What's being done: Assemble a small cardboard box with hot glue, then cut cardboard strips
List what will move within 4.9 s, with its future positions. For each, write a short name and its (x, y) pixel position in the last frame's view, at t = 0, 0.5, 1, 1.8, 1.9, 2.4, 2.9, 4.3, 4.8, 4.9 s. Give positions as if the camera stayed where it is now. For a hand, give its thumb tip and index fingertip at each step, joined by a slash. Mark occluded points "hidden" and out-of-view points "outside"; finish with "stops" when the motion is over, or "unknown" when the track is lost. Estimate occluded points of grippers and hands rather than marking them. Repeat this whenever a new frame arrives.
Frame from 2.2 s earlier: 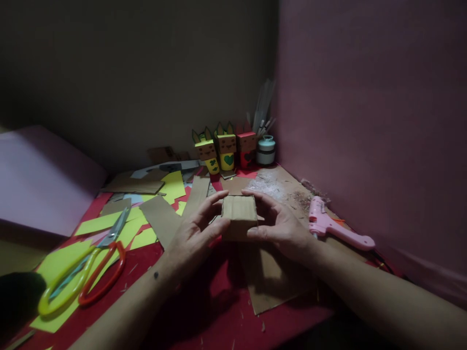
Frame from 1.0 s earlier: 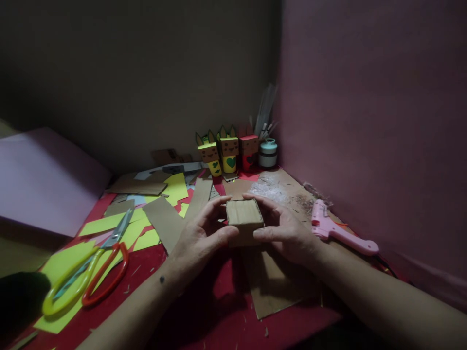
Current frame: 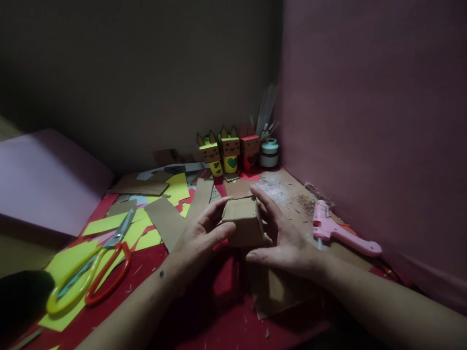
small cardboard box: (243, 221) (250, 219) (252, 222) (249, 215) (249, 215) (237, 211) (234, 205) (246, 214) stops
left hand: (234, 221)/(233, 199) (238, 226)/(232, 199) (241, 232)/(235, 202) (249, 234)/(238, 207) (249, 234)/(237, 209) (223, 218)/(235, 211) (218, 207)/(232, 214) (236, 217)/(233, 208) (236, 218)/(232, 205) (240, 224)/(232, 203)
right hand: (248, 260)/(251, 189) (258, 221)/(247, 195) (263, 205)/(248, 205) (254, 231)/(249, 192) (254, 231)/(248, 193) (266, 213)/(248, 194) (263, 212)/(250, 198) (260, 205)/(239, 215) (260, 208)/(241, 216) (260, 209)/(241, 212)

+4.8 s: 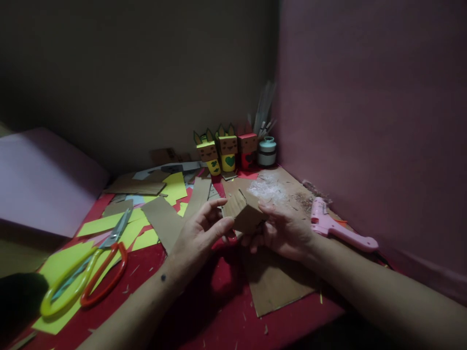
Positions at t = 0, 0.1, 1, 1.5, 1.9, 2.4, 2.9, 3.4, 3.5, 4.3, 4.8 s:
small cardboard box: (243, 211) (243, 212) (247, 217) (247, 220) (247, 220) (250, 216) (247, 222) (243, 226) stops
left hand: (234, 216)/(230, 203) (237, 222)/(229, 201) (248, 239)/(236, 204) (244, 239)/(237, 205) (243, 240)/(238, 206) (241, 235)/(235, 201) (236, 226)/(233, 208) (236, 233)/(237, 225) (234, 236)/(239, 229) (234, 236)/(239, 240) (233, 237)/(238, 241)
right hand: (258, 205)/(239, 214) (258, 206)/(239, 210) (262, 213)/(246, 191) (264, 222)/(247, 193) (263, 223)/(248, 192) (263, 215)/(252, 188) (246, 236)/(251, 209) (241, 230)/(250, 220) (240, 229)/(250, 217) (235, 228)/(247, 214) (232, 230)/(246, 213)

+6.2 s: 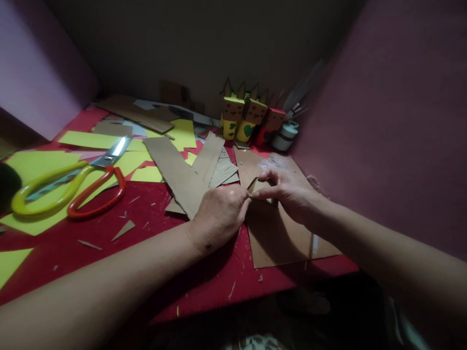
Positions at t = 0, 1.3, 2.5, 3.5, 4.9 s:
left hand: (248, 200)/(247, 206) (247, 200)/(249, 203) (247, 204)/(255, 200) (245, 206)/(255, 200) (245, 202)/(247, 206)

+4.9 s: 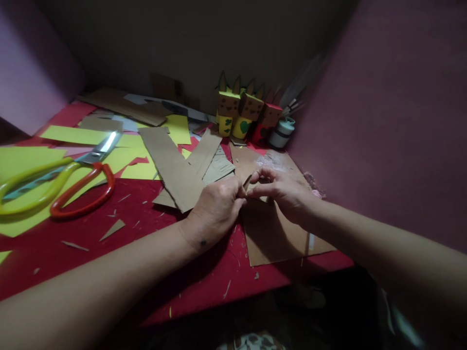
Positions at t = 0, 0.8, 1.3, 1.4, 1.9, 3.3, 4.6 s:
left hand: (241, 200)/(242, 203) (241, 199)/(244, 199) (244, 196)/(254, 199) (246, 196)/(255, 200) (248, 193)/(246, 204) (245, 192)/(241, 199) (253, 191)/(248, 198)
right hand: (249, 194)/(255, 183) (249, 195)/(255, 182) (252, 192)/(257, 183) (253, 192)/(258, 183) (253, 195)/(255, 182) (252, 211)/(257, 177) (258, 210)/(253, 181)

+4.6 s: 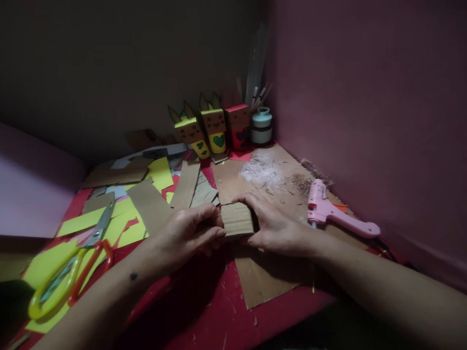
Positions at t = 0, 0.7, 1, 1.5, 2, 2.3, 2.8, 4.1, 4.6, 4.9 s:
small cardboard box: (237, 222) (236, 221) (233, 222) (232, 220) (235, 214) (234, 216) (230, 218) (245, 208) (246, 196) (246, 196)
left hand: (224, 229)/(219, 240) (226, 241)/(222, 205) (225, 239)/(221, 208) (223, 241)/(218, 205) (228, 241)/(218, 202) (231, 245)/(218, 202) (228, 246)/(221, 203) unknown
right hand: (244, 240)/(229, 209) (236, 244)/(232, 195) (238, 244)/(234, 190) (236, 245)/(227, 203) (249, 219)/(238, 192) (251, 223)/(236, 192) (255, 223)/(233, 191) (264, 213)/(243, 193) (256, 217)/(246, 182) (256, 222)/(251, 180)

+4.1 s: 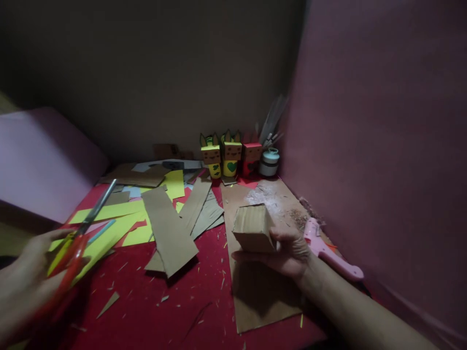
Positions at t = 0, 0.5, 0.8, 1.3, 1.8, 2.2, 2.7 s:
small cardboard box: (254, 228) (258, 218) (257, 218) (254, 221) (253, 223) (250, 225) (251, 228)
scissors with yellow and red handles: hidden hidden hidden (206, 274) (202, 278) (199, 276) (197, 280)
right hand: (270, 235)/(253, 216) (265, 236)/(259, 207) (265, 240)/(261, 206) (261, 243)/(260, 210) (260, 242)/(261, 211) (257, 244)/(258, 214) (255, 247)/(258, 214)

